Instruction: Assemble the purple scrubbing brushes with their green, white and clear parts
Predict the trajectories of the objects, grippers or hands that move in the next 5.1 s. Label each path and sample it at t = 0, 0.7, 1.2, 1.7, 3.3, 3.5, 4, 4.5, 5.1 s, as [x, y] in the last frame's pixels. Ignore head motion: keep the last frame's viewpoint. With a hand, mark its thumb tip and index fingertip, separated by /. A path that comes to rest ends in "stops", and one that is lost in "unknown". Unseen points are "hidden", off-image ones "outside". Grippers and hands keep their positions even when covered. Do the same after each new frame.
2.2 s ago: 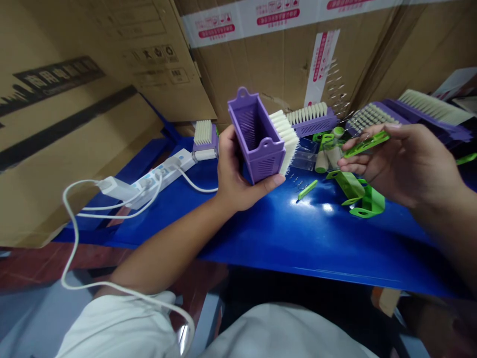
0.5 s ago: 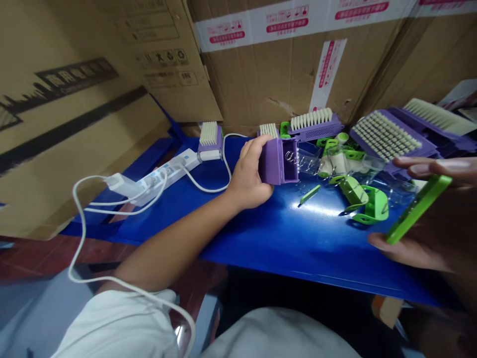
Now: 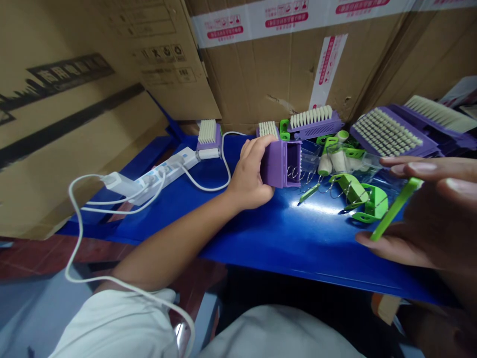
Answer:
purple scrubbing brush body: [282, 164] [287, 170] [290, 174] [292, 178] [291, 176] [289, 172] [286, 164] [286, 168] [291, 176]
green slotted plate with spring: [396, 209] [378, 206] [367, 207] [358, 204] [322, 226] [322, 226] [329, 212] [358, 210] [352, 202]
left hand: [272, 178]/[280, 142] [277, 182]/[286, 150] [275, 185]/[288, 153] [276, 187]/[291, 155] [276, 186]/[291, 154] [277, 183]/[288, 153] [283, 180]/[280, 144] [279, 180]/[284, 147] [277, 186]/[291, 156]
right hand: [370, 245]/[410, 194] [340, 229]/[416, 181] [336, 231]/[402, 178] [332, 220]/[388, 177] [330, 248]/[382, 175] [327, 240]/[344, 190] [318, 212]/[309, 226] [334, 225]/[345, 219] [331, 220]/[340, 205]

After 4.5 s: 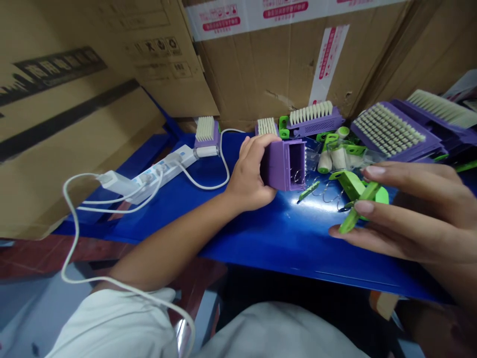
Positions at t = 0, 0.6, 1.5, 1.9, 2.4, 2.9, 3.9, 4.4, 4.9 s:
purple scrubbing brush body: [285, 165] [290, 173] [295, 180] [296, 181] [300, 184] [301, 187] stops
green slotted plate with spring: [359, 208] [352, 199] [337, 196] [334, 195] [327, 197] [324, 198] stops
left hand: [278, 178]/[282, 143] [275, 184]/[289, 152] [277, 189]/[294, 157] [279, 188]/[295, 158] [282, 189]/[299, 161] [283, 191]/[301, 164] [284, 195]/[304, 168] stops
right hand: [333, 223]/[345, 217] [331, 218]/[339, 202] [324, 214]/[339, 188] [322, 212]/[335, 192] [318, 214]/[331, 193] [315, 212]/[326, 193] [321, 215]/[309, 208] [322, 212]/[315, 201] [322, 211]/[320, 201]

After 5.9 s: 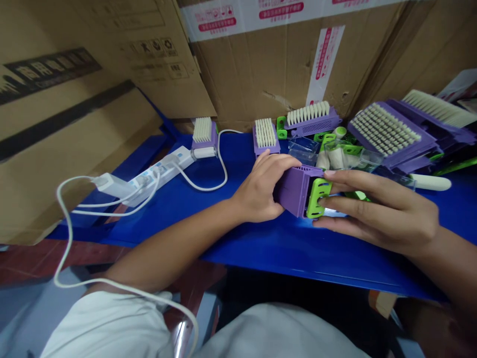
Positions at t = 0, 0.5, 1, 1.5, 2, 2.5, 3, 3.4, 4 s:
green slotted plate with spring: [318, 198] [316, 196] [315, 195] [312, 193] [309, 188] [314, 190] [315, 198] [311, 204] [312, 205]
right hand: [319, 214]/[321, 204] [319, 213]/[319, 203] [315, 215]/[317, 206] [314, 215]/[313, 202] [311, 215]/[305, 197] [313, 212]/[314, 199] [319, 216]/[319, 202] [317, 221]/[317, 212] [315, 222]/[324, 224]

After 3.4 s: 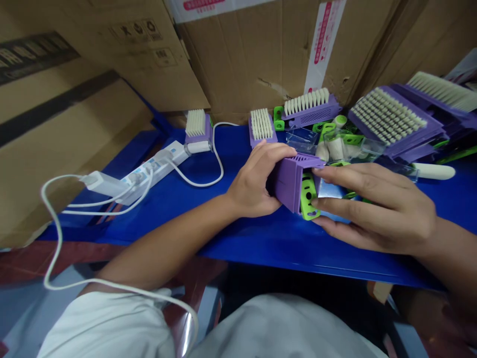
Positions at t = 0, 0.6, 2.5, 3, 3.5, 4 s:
purple scrubbing brush body: [295, 183] [297, 183] [302, 187] [304, 190] [302, 190] [299, 190]
green slotted plate with spring: [309, 197] [311, 198] hidden [324, 204] [320, 203] [319, 202]
left hand: [290, 189]/[298, 157] [289, 190]/[301, 160] [294, 191]/[304, 161] stops
right hand: [316, 215]/[316, 206] [313, 216]/[323, 217] unknown

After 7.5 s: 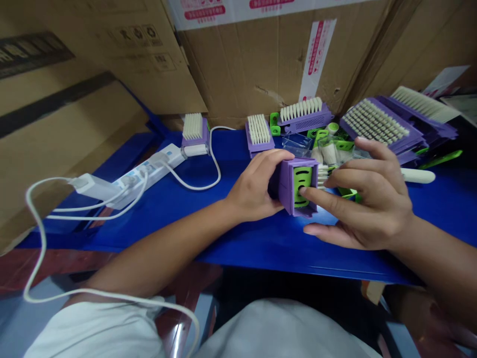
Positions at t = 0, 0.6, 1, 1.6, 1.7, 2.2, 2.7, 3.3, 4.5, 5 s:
purple scrubbing brush body: [297, 186] [297, 185] [293, 175] [286, 163] [285, 162] [286, 162] [286, 160] [286, 158] [282, 156] [282, 156]
green slotted plate with spring: [302, 187] [302, 187] [296, 175] [287, 164] [286, 163] [287, 162] [287, 159] [287, 155] [286, 152] [286, 151]
white ribbed roller: [330, 154] [330, 154] [330, 154] [330, 154] [330, 154] [330, 154] hidden hidden [362, 128] [336, 137]
left hand: [294, 195]/[297, 160] [290, 193]/[296, 161] [287, 191]/[288, 151] [284, 187]/[278, 143] [284, 188]/[277, 141] [284, 188]/[278, 141] [286, 189]/[277, 139] [290, 189]/[278, 139] [290, 190]/[273, 132] [288, 192]/[271, 133]
right hand: [302, 224]/[303, 198] [301, 223]/[298, 184] [364, 182]/[344, 146] [345, 170]/[340, 167] [343, 168]/[336, 163] [333, 166]/[323, 141] [316, 162]/[314, 162] [313, 164]/[314, 147] [347, 163]/[369, 106] [327, 149]/[337, 120]

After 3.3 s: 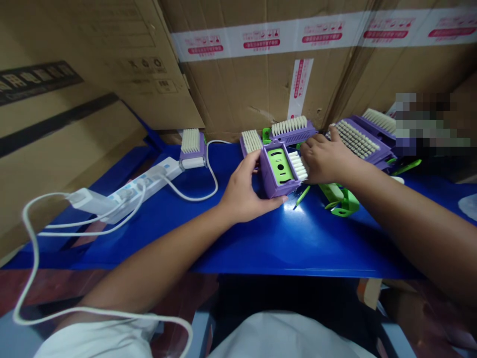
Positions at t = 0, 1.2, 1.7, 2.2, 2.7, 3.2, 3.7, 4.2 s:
purple scrubbing brush body: [279, 169] [275, 167] [275, 168] [277, 170] [278, 172] [279, 174] [279, 177] [279, 179]
green slotted plate with spring: [279, 166] [278, 163] [278, 163] [282, 165] [283, 167] [285, 170] [287, 171] [288, 173]
white ribbed roller: hidden [337, 144] [317, 152] [314, 152] [309, 159] [307, 161] [304, 165] [302, 169]
left hand: [283, 197]/[271, 153] [283, 198]/[266, 147] [282, 199]/[264, 148] [285, 203]/[269, 150] stops
right hand: [303, 173]/[303, 158] [329, 172]/[341, 127] [312, 161]/[318, 138] [310, 171]/[317, 134] [306, 180]/[309, 141] [305, 186]/[308, 144] [308, 179]/[304, 146] [307, 183]/[302, 150]

